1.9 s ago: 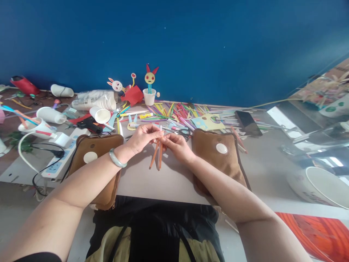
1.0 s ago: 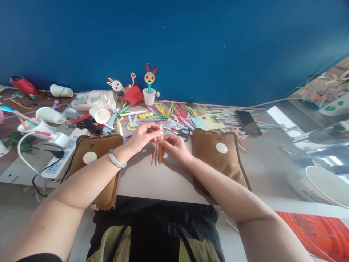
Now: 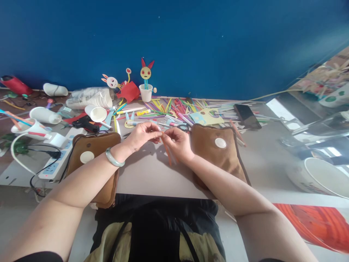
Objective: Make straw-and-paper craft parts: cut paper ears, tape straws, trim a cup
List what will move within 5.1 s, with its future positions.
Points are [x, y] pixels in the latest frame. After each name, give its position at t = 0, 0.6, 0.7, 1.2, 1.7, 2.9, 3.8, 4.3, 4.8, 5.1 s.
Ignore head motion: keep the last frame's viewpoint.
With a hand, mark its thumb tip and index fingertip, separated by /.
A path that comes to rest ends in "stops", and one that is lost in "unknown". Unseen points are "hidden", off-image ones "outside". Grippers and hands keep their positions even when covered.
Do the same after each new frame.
orange straw assembly: [167, 148] [166, 149] [164, 148] [163, 150] [166, 152] [158, 147] [156, 146] [157, 145] [157, 154] [158, 153]
left hand: [164, 133]/[159, 132] [162, 130]/[161, 131] [161, 129]/[161, 129] [159, 135]/[159, 135] [162, 134]/[161, 135] [162, 130]/[160, 131] [161, 128]/[158, 130] [160, 129]/[159, 131] [158, 138]/[159, 139] [160, 135]/[160, 136]

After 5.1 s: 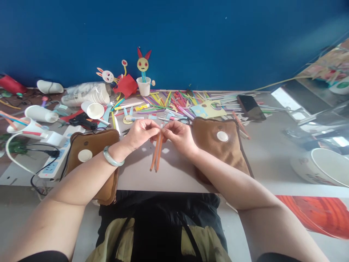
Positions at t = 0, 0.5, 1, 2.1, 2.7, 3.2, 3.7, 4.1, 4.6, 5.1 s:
orange straw assembly: [158, 149] [160, 145] [159, 131] [158, 135] [160, 134] [155, 134] [151, 128] [152, 132] [150, 132] [151, 147]
left hand: [160, 130]/[160, 132] [161, 126]/[162, 127] [162, 127]/[159, 125] [159, 140]/[163, 137] [160, 131]/[160, 132] [155, 123]/[152, 129] [150, 114]/[146, 123] [135, 96]/[135, 99] [139, 126]/[137, 124] [155, 144]/[151, 141]
right hand: [160, 127]/[165, 132] [166, 124]/[167, 128] [160, 129]/[162, 127] [164, 134]/[161, 132] [162, 134]/[158, 132] [152, 136]/[156, 139] [151, 135]/[154, 140] [152, 134]/[150, 133] [151, 134]/[150, 135] [150, 152]/[152, 153]

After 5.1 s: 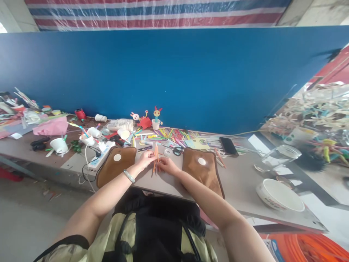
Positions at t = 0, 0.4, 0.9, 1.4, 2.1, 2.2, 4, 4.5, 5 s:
white paper cup: [124, 133] [124, 133] [124, 132] [142, 126] [153, 132] [155, 133] [165, 148] [169, 141] [167, 144]
black-handled scissors: [176, 150] [176, 150] [176, 150] [176, 150] [176, 150] [176, 149] [174, 147] [179, 144] [181, 144]
left hand: [158, 158]/[156, 156] [149, 155]/[147, 148] [127, 131]/[123, 129] [142, 129]/[142, 125] [156, 137]/[157, 128] [156, 136]/[157, 128] [164, 137]/[169, 146] [169, 145]/[175, 141] [168, 150]/[169, 139]
right hand: [155, 162]/[155, 165] [163, 163]/[163, 164] [177, 155]/[175, 157] [177, 155]/[175, 157] [177, 157]/[176, 156] [180, 152]/[178, 150] [169, 150]/[172, 146] [171, 144]/[176, 144] [181, 145]/[183, 143]

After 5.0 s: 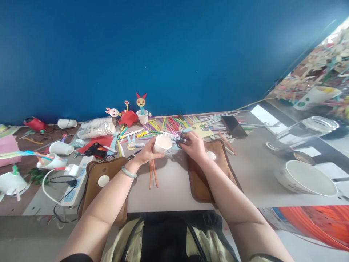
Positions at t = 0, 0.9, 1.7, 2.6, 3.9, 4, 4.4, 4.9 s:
white paper cup: [162, 145] [161, 145] [158, 146] [156, 147] [152, 147] [151, 147] [147, 144] [143, 143]
black-handled scissors: [180, 140] [174, 142] [171, 143] stops
left hand: [166, 156]/[164, 138] [165, 156]/[164, 142] [160, 149]/[161, 137] [155, 143]/[157, 135] unknown
right hand: [180, 142]/[183, 140] [180, 142]/[181, 144] [177, 144]/[179, 146] [175, 145]/[177, 146] [175, 145]/[177, 146] [175, 144]/[177, 145] [175, 144]/[178, 147] [175, 144]/[179, 149]

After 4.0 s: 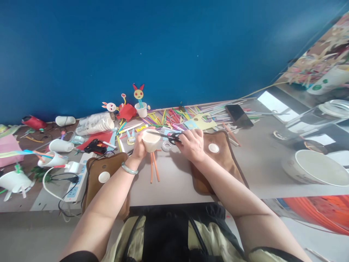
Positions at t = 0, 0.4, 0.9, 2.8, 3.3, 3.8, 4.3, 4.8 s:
white paper cup: [151, 141] [146, 139] [143, 137] hidden [143, 136] stops
black-handled scissors: [171, 138] [171, 137] [171, 138] [170, 144] [170, 142] [169, 147] [170, 141] [170, 142]
left hand: [142, 130]/[154, 128] [136, 126]/[151, 124] [132, 126]/[148, 124] unknown
right hand: [176, 138]/[178, 138] [176, 137]/[179, 141] [176, 138]/[180, 142] [174, 147]/[182, 148] [173, 144]/[176, 141] [171, 151]/[180, 151] [173, 145]/[177, 140] [170, 147]/[175, 144]

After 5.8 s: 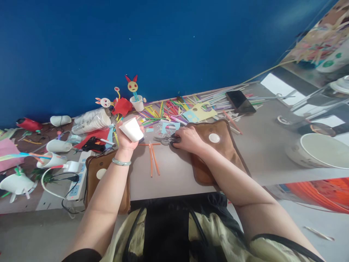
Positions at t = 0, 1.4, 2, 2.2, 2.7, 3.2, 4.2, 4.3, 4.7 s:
white paper cup: [132, 130] [130, 133] [138, 134] [140, 134] [140, 134] [141, 133] stops
black-handled scissors: [171, 139] [169, 146] stops
purple thread snips: hidden hidden [163, 127] [163, 136] [163, 139] [165, 139] [164, 137] [162, 135] [160, 136]
left hand: [118, 117]/[136, 115] [114, 130]/[139, 114] [136, 135]/[149, 120] [139, 134]/[150, 119] [140, 135]/[148, 119] [144, 136]/[151, 119] [143, 136]/[150, 120] [143, 135]/[150, 120] [143, 135]/[153, 122]
right hand: [175, 143]/[176, 139] [133, 132]/[139, 130] [166, 134]/[170, 139] [166, 140]/[169, 143] [166, 142]/[168, 147] [167, 141]/[167, 142] [166, 139]/[165, 140] [165, 138]/[166, 143] [170, 138]/[164, 135]

